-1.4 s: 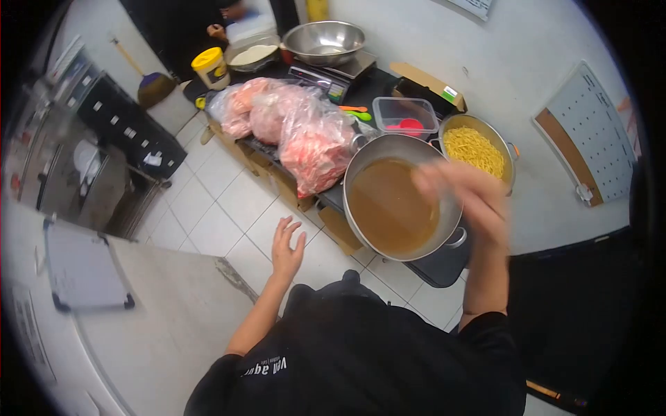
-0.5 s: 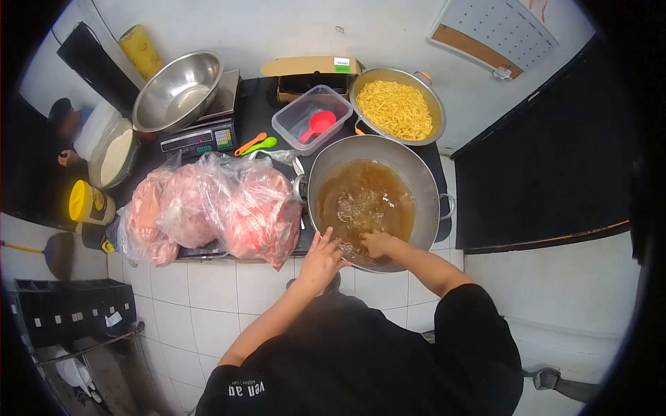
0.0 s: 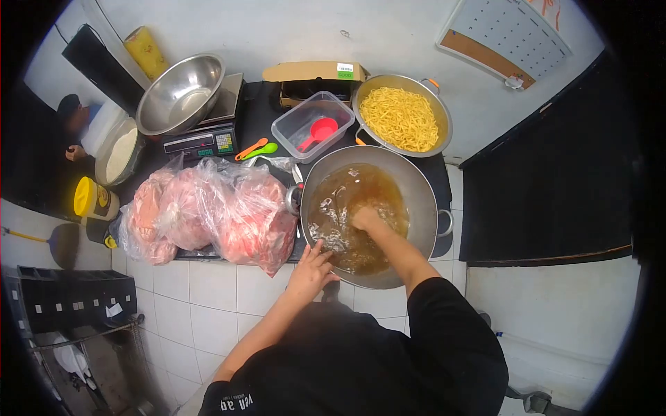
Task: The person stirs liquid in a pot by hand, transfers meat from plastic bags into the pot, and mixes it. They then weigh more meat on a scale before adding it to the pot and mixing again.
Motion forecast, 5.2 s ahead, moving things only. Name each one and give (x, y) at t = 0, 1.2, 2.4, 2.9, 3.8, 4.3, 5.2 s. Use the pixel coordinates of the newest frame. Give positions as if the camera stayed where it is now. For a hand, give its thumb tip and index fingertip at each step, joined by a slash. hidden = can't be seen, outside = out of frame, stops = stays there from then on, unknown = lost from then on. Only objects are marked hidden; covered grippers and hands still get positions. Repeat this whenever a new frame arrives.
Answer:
right hand: (355, 217)/(358, 216) (338, 213)/(344, 210) (339, 223)/(342, 216) (362, 271)/(362, 259) (336, 261)/(339, 254) (358, 216)/(363, 208) (353, 278)/(357, 271)

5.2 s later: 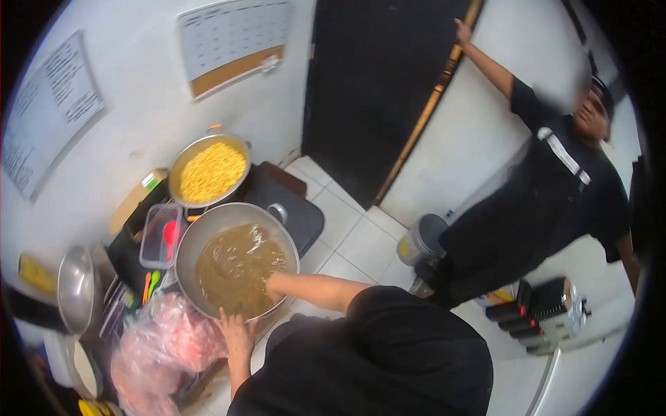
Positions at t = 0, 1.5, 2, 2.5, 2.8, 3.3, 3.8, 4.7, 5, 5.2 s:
right hand: (278, 303)/(279, 297) (247, 267)/(247, 257) (229, 276)/(228, 271) (238, 303)/(240, 299) (275, 299)/(268, 290) (242, 276)/(240, 264) (276, 289)/(266, 286) (235, 308)/(232, 303) (255, 315)/(259, 313) (271, 308)/(273, 300)

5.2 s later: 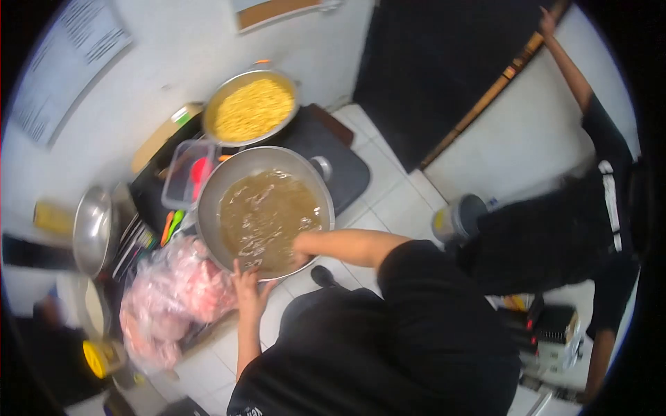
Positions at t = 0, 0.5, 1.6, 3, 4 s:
clear plastic meat bag: (196, 283) (196, 283) (202, 279) (203, 266) (209, 274)
left hand: (272, 280)/(260, 275) (272, 281)/(259, 273) (155, 283)/(145, 280) (175, 275)/(169, 269) (181, 304)/(178, 293)
right hand: (297, 268)/(301, 259) (262, 216)/(263, 204) (258, 233)/(251, 222) (190, 298)/(192, 294) (195, 282)/(193, 275)

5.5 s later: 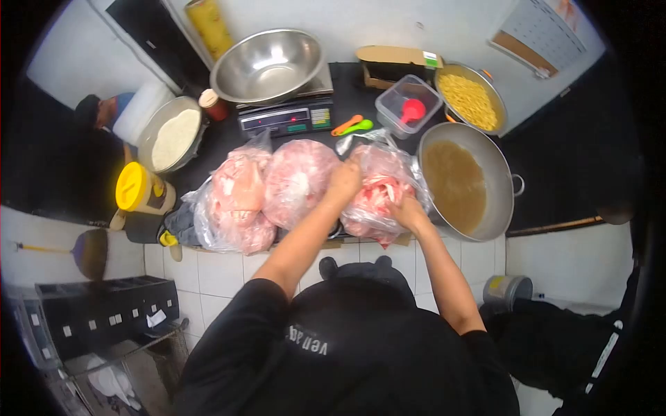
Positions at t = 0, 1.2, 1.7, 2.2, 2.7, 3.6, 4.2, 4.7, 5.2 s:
clear plastic meat bag: (379, 192) (380, 184) (376, 181) (370, 181) (375, 181) (393, 191) (445, 142) (468, 140) (460, 153)
pile of sliced raw meat: (377, 199) (361, 184) (363, 189) (357, 186) (363, 188) (374, 201) (418, 151) (458, 156) (446, 173)
left hand: (359, 173)/(352, 152) (404, 135)/(406, 145) (398, 141)/(400, 148) (349, 122)/(347, 130) (343, 123)/(346, 130) (386, 130)/(389, 137) (479, 20)/(486, 28) (459, 86)/(447, 78) (460, 125)/(457, 133)
right hand: (386, 201)/(400, 187) (385, 196)/(391, 180) (382, 183)/(388, 177) (383, 194)/(386, 171) (392, 189)/(392, 182) (390, 192)/(375, 192) (432, 154)/(408, 142) (479, 165)/(456, 151) (481, 171)/(458, 156)

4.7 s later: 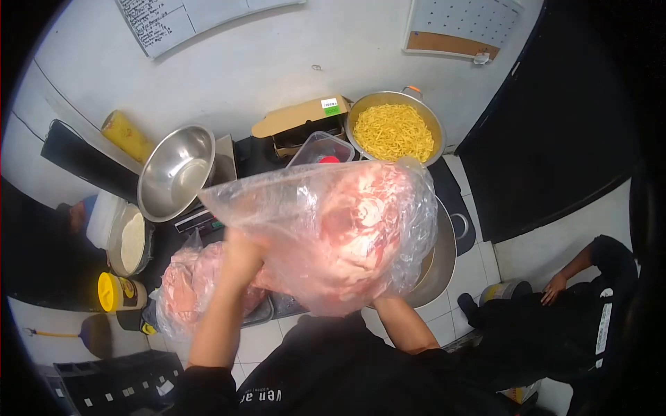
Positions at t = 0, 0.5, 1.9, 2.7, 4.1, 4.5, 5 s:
clear plastic meat bag: (338, 231) (340, 242) (384, 203) (369, 251) (334, 291) (283, 377) outside
pile of sliced raw meat: (352, 235) (347, 257) (365, 245) (371, 229) stops
left hand: (256, 212)/(258, 193) (297, 237)/(303, 243) (430, 74)/(416, 117) (382, 10)/(421, 27) (330, 287)/(338, 269) (290, 367)/(301, 367) outside
right hand: (386, 234)/(359, 222) (394, 235)/(365, 225) (406, 220)/(391, 211) (403, 257)/(446, 229) (362, 284)/(366, 272) (288, 382)/(299, 373) outside

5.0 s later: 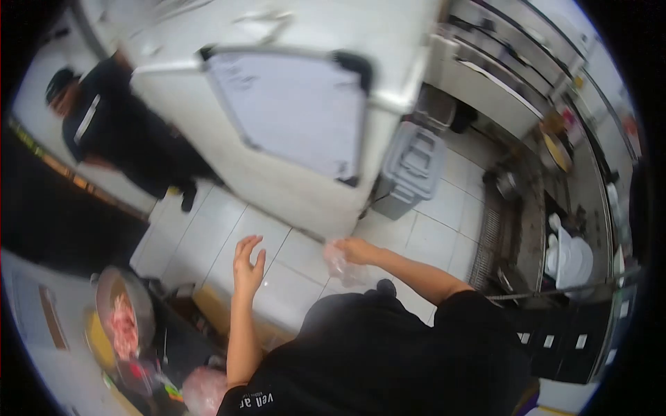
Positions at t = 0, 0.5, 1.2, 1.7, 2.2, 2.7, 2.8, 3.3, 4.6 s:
clear plastic meat bag: (341, 263) (459, 136) hidden hidden hidden hidden hidden hidden hidden
left hand: (260, 251)/(259, 237) (323, 266)/(313, 257) (267, 340)/(244, 351) (161, 317)/(143, 325) (127, 316)/(121, 328) (134, 327)/(126, 341) (133, 330)/(126, 343) (117, 305)/(105, 310) (132, 322)/(132, 332)
right hand: (343, 255)/(334, 245) (459, 136)/(465, 125) (371, 261)/(360, 254) (235, 272)/(227, 271) (109, 275)/(108, 278) (120, 292)/(118, 300) (121, 293)/(117, 305) (134, 288)/(136, 292) (124, 290)/(125, 297)

